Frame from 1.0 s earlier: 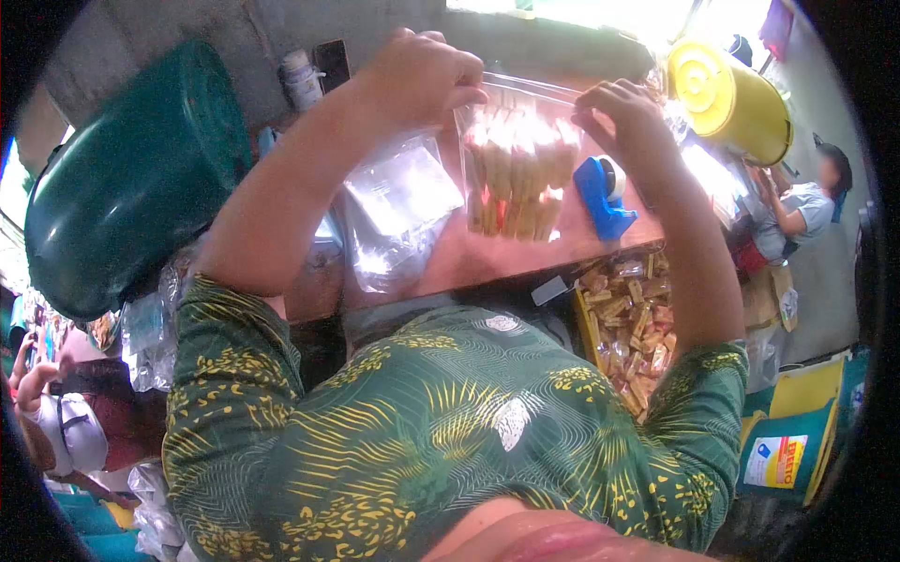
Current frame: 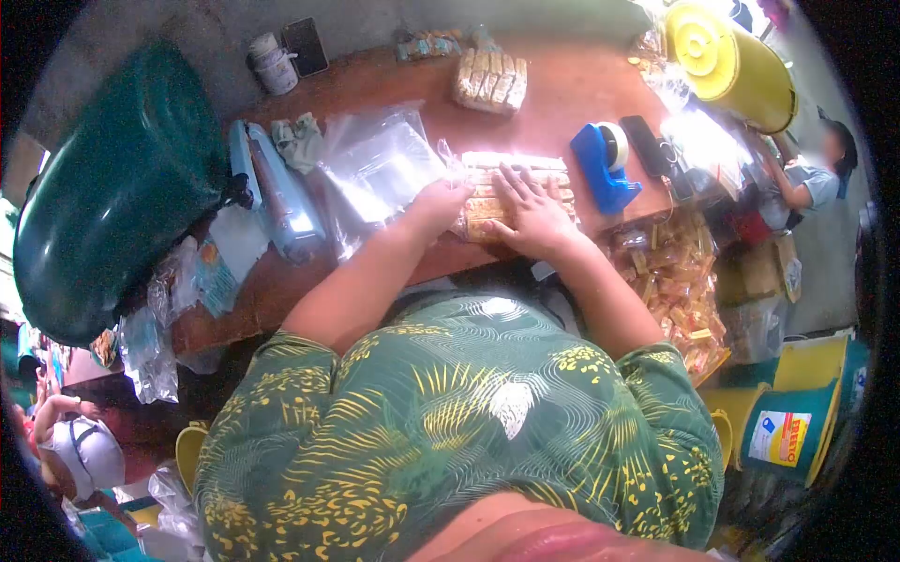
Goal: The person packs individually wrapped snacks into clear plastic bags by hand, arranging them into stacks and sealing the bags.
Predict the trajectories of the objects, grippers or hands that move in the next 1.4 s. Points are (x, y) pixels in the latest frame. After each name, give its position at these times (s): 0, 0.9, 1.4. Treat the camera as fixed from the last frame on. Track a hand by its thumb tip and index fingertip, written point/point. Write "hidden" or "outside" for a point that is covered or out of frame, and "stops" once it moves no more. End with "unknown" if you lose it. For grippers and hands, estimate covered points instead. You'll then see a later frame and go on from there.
clear plastic bag of wrapped snacks: (515, 197) (516, 214) (520, 217)
left hand: (473, 185)/(477, 186) (504, 177)/(501, 162) (504, 178)/(502, 158)
right hand: (487, 220)/(499, 172) (546, 216)/(570, 190) (558, 221)/(572, 215)

